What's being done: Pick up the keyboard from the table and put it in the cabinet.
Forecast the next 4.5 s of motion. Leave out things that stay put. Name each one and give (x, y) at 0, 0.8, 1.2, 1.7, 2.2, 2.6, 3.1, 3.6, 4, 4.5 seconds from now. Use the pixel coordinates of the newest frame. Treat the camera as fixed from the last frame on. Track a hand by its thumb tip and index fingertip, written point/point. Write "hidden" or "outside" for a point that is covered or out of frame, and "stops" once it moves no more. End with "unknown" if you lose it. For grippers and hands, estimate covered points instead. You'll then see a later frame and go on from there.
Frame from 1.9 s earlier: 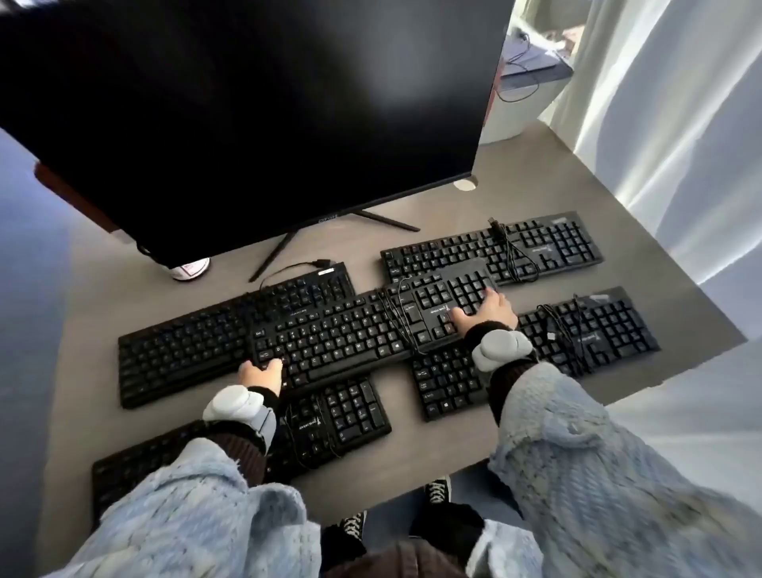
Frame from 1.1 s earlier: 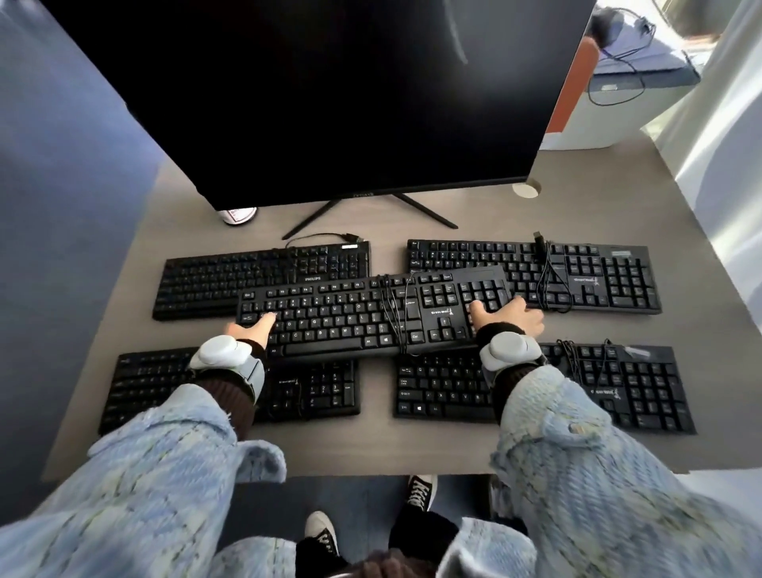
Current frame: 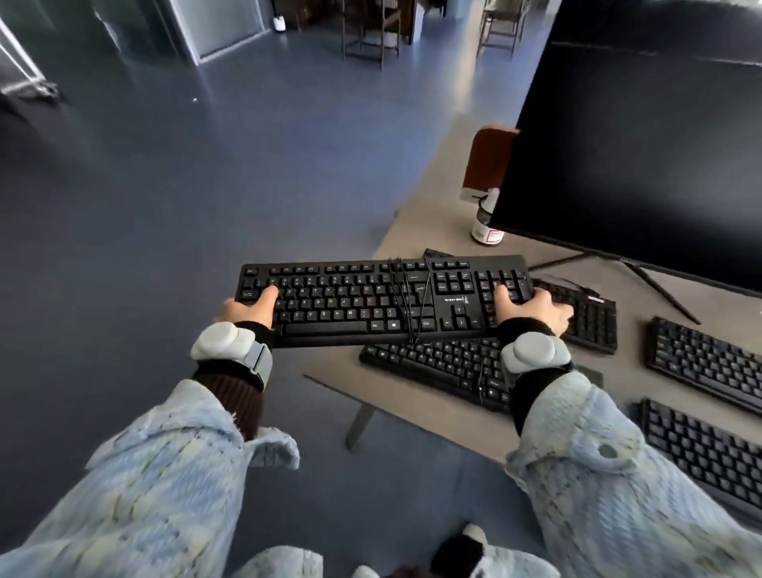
black keyboard with wrapped cable: (383, 300) (90, 283) outside outside outside outside outside hidden hidden hidden
left hand: (272, 287)/(257, 306) outside outside outside outside outside outside unknown
right hand: (501, 285)/(530, 296) (171, 209)/(206, 215) (36, 198)/(81, 203) outside outside outside outside unknown

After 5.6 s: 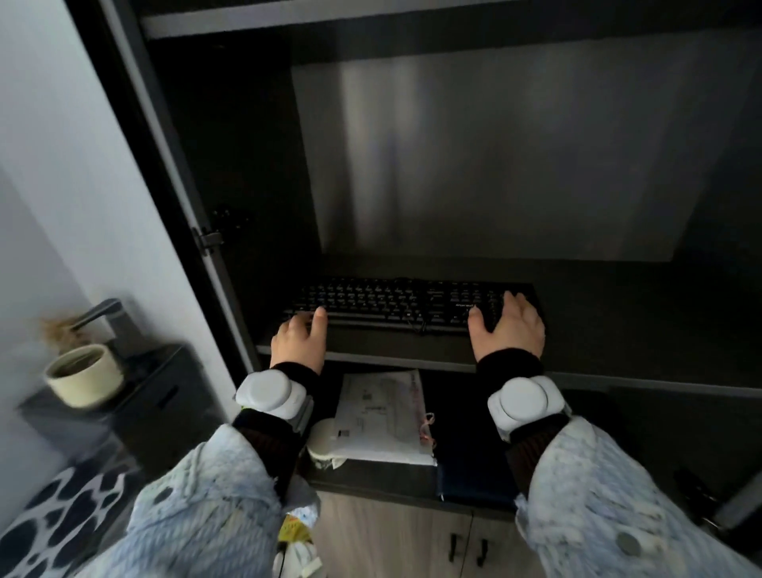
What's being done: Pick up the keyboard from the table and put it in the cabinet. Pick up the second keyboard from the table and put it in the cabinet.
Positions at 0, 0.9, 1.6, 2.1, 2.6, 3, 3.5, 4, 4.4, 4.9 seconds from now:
left hand: (318, 309)/(311, 312) outside unknown
right hand: (476, 309)/(511, 292) outside unknown

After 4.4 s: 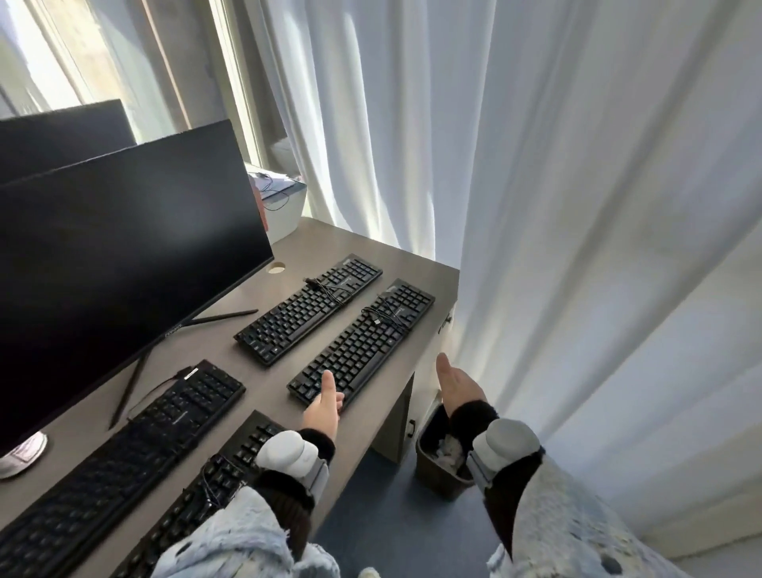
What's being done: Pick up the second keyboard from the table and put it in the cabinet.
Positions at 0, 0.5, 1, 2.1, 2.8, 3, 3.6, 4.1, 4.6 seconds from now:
black keyboard with wrapped cable and sticker: (364, 342) (364, 342) (364, 342) (369, 345) (342, 311) (328, 303) (314, 299) (317, 302) (317, 291)
left hand: (322, 370)/(345, 394) (315, 339)/(319, 363) (308, 341)/(321, 360) (308, 350)/(293, 390) (271, 328)/(249, 347) (259, 321)/(234, 341) (253, 327)/(227, 338) (257, 324)/(243, 345) (244, 303)/(222, 346)
right hand: (440, 352)/(437, 381) (407, 281)/(407, 307) (378, 268)/(388, 287) (392, 287)/(411, 296) (375, 259)/(392, 265) (361, 254)/(376, 261) (352, 256)/(361, 259) (361, 261)/(373, 264) (361, 245)/(373, 249)

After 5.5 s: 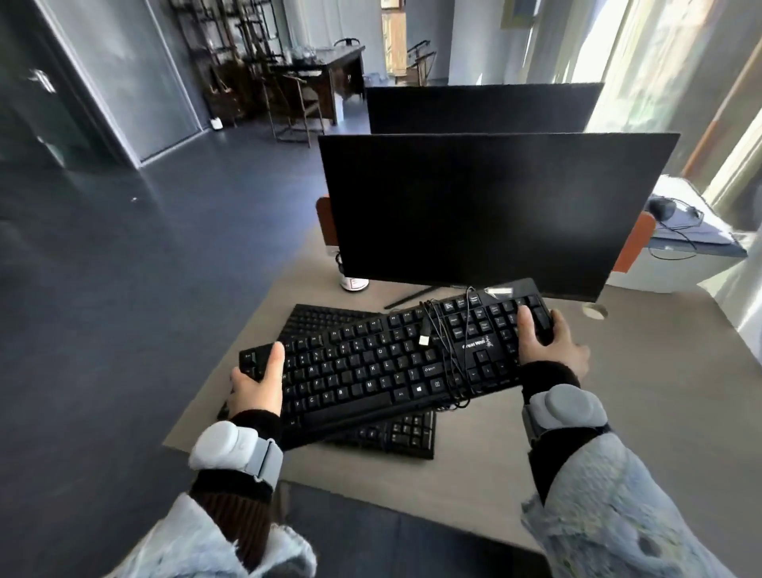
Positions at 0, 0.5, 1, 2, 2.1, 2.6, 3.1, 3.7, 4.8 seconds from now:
black keyboard with wrapped cable and sticker: (395, 361) (153, 444) outside outside outside outside outside hidden hidden
black keyboard with wrapped cable and grey label: (399, 417) (164, 500) outside outside outside outside outside hidden hidden
left hand: (274, 343)/(251, 366) outside outside outside outside outside unknown
right hand: (523, 305)/(549, 308) (265, 350)/(314, 332) (75, 329)/(130, 313) outside outside outside outside unknown

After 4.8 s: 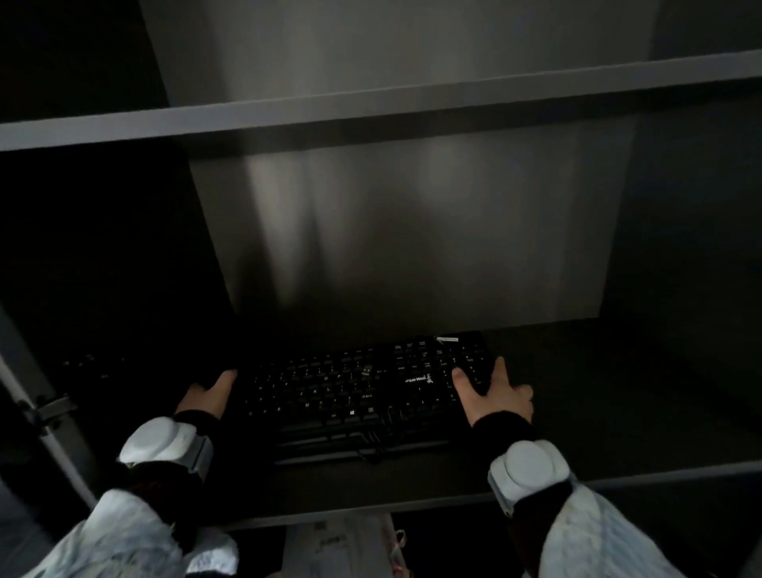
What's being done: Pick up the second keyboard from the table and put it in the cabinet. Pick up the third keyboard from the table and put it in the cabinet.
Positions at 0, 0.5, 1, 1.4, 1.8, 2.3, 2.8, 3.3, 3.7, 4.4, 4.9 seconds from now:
black keyboard with wrapped cable and sticker: (363, 384) (367, 385) (350, 396) (350, 396) (350, 396) hidden hidden hidden hidden hidden hidden
left hand: (232, 367)/(214, 382) (238, 372)/(211, 377) (267, 411)/(271, 420) outside unknown
right hand: (454, 366)/(501, 356) (463, 370)/(503, 359) (468, 391)/(481, 377) outside unknown

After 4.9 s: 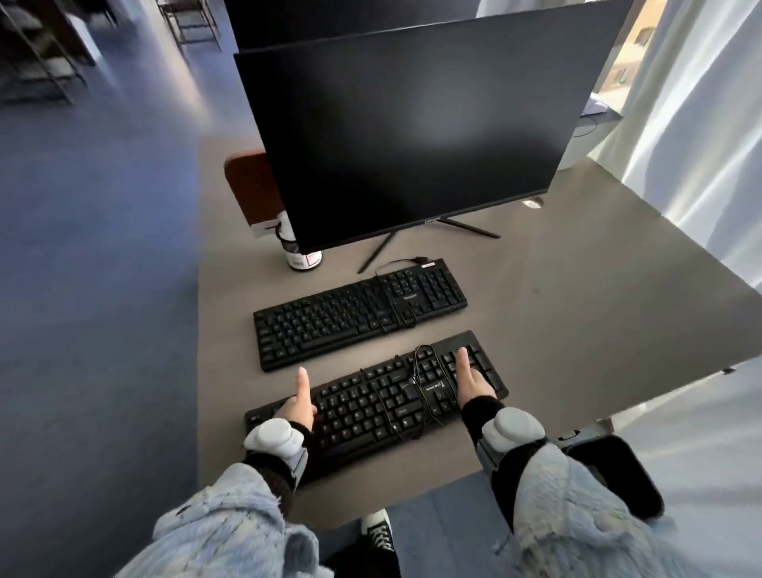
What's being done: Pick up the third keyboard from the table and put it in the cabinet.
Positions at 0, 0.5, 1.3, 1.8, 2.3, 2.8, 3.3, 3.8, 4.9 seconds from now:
black keyboard with looped cable: (375, 405) (375, 405) (381, 365) (378, 315) (369, 309) (366, 307) (366, 309) (360, 311) (371, 313)
black Philips keyboard with white sticker: (361, 312) (361, 312) (361, 312) (361, 312) hidden hidden hidden hidden (381, 348)
left hand: (300, 368)/(323, 417) (279, 383)/(253, 410) (274, 354)/(247, 379) (279, 310)/(265, 332) (279, 304)/(264, 327) (276, 305)/(256, 327) (277, 312)/(247, 338) (276, 321)/(247, 347) (269, 317)/(243, 364)
right hand: (459, 348)/(454, 377) (463, 324)/(475, 355) (471, 298)/(488, 327) (468, 255)/(480, 279) (445, 251)/(461, 272) (436, 256)/(456, 258) (441, 267)/(465, 273) (439, 268)/(455, 274) (460, 253)/(471, 269)

